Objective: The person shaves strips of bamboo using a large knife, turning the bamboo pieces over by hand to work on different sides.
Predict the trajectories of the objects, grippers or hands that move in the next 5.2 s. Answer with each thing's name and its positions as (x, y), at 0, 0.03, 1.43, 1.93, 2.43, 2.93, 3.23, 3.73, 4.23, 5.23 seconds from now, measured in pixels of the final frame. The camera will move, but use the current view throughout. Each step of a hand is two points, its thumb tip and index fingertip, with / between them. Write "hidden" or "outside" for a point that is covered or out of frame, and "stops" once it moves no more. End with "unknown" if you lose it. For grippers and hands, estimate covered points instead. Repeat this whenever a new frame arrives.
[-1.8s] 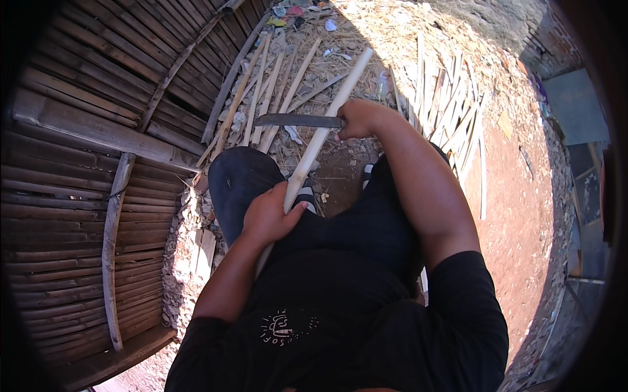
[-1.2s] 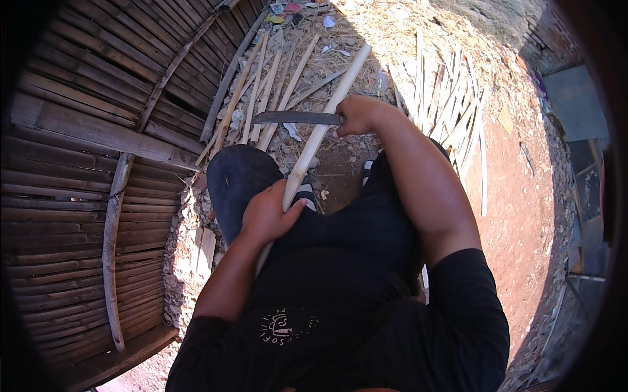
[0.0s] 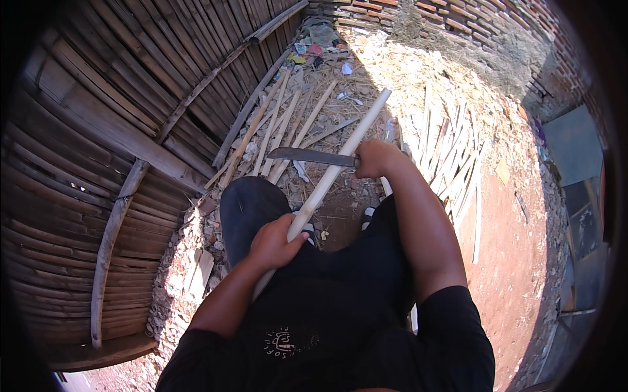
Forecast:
large knife: (320, 158) (319, 156) (304, 159) (303, 162) (308, 150) (318, 128) (292, 161) (344, 90) (361, 90) (357, 91)
long pale bamboo strip: (328, 178) (327, 178) (318, 170) (318, 173) (319, 172) (315, 167) (307, 161) (323, 141) (330, 149) (336, 143)
left hand: (307, 235)/(297, 221) (306, 234)/(297, 221) (298, 233)/(291, 222) (299, 233)/(292, 223) (300, 234)/(292, 222) (296, 234)/(291, 222) (292, 235)/(288, 225) (294, 234)/(288, 218) (278, 316)/(313, 295) (156, 334)/outside
right hand: (359, 178)/(365, 164) (359, 177)/(363, 164) (348, 171)/(348, 158) (344, 175)/(344, 161) (348, 172)/(349, 158) (352, 161)/(356, 148) (335, 168)/(341, 154) (331, 149)/(329, 144) (329, 141)/(336, 142) (325, 155)/(334, 156)

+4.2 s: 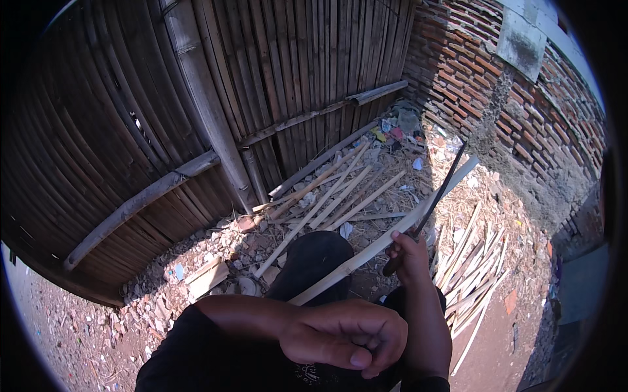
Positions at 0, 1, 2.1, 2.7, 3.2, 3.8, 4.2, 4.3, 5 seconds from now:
large knife: (435, 201) (433, 201) (429, 208) (419, 205) (355, 244) (345, 262) (342, 241) (333, 257) (331, 253)
long pale bamboo strip: (391, 238) (398, 236) (397, 242) (393, 238) (378, 227) (374, 230) (377, 217) (378, 226) (370, 223)
left hand: (356, 355)/(374, 347) (340, 352)/outside (332, 374)/(429, 388) (317, 303)/(309, 276) (305, 293)/(291, 287) (301, 291)/(289, 285) (305, 284)/(294, 277) (305, 283)/(294, 275) (304, 281)/(294, 272)
right hand: (393, 232)/(397, 234) (387, 242)/(391, 245) (384, 252)/(389, 255) (381, 248)/(384, 251) (391, 269)/(398, 257) (386, 274)/(386, 262) (382, 265)/(384, 254) (378, 268)/(379, 257) (372, 269)/(376, 256)

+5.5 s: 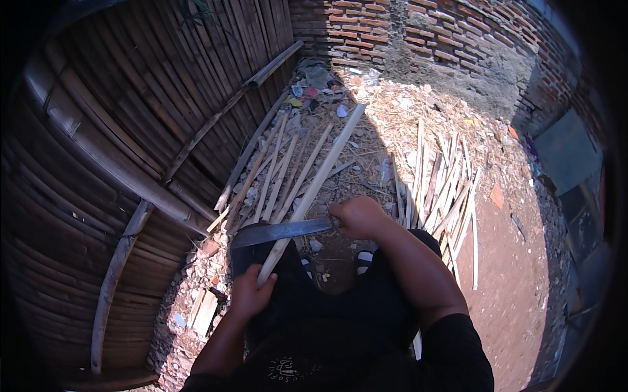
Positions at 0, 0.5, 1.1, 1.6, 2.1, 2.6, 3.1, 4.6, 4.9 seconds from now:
large knife: (291, 229) (306, 199) (306, 199) (321, 170) (326, 166) (306, 200) (292, 236) (333, 162) (298, 224)
right hand: (339, 226)/(338, 214) (349, 215)/(349, 203) (347, 215)/(349, 203) (351, 201)/(357, 191) (351, 200)/(360, 190) (346, 215)/(349, 202) (340, 232)/(338, 219) (353, 197)/(364, 188) (339, 228)/(342, 215)

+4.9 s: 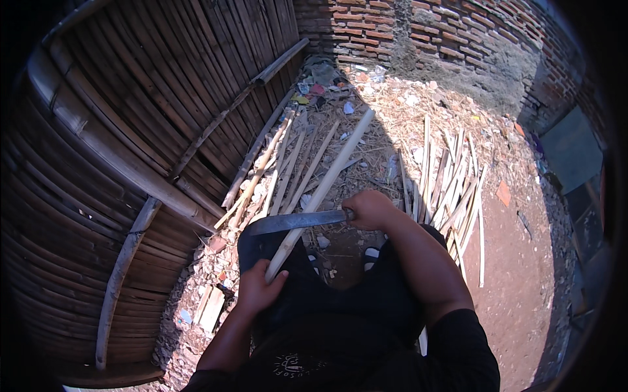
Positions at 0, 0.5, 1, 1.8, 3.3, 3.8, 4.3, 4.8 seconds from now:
large knife: (306, 220) (333, 166) (339, 158) (331, 167) (308, 212) (331, 168) (342, 155) (312, 205)
right hand: (347, 223)/(350, 210) (360, 199)/(366, 188) (361, 194)/(370, 185) (356, 200)/(362, 189) (347, 220)/(349, 208) (356, 199)/(365, 189) (362, 191)/(370, 181) (350, 213)/(354, 202)

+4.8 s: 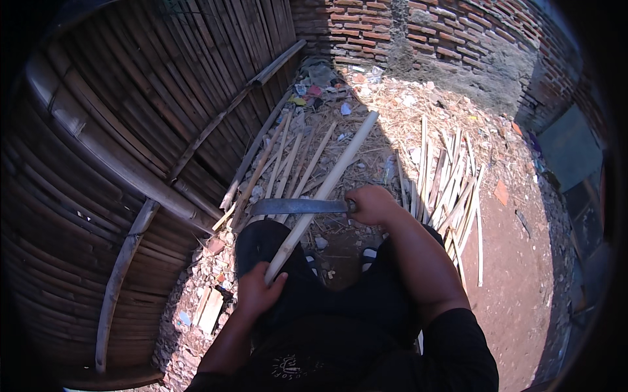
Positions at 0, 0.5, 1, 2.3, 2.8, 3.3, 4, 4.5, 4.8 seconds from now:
large knife: (310, 206) (300, 230) (316, 194) (311, 199) (344, 152) (316, 189) (328, 171) (300, 227) (343, 152)
right hand: (348, 214)/(352, 203) (344, 224)/(346, 213) (352, 210)/(355, 200) (349, 213)/(349, 200) (362, 189)/(369, 182) (352, 208)/(355, 196) (357, 200)/(361, 187) (342, 225)/(343, 212) (364, 190)/(370, 182)

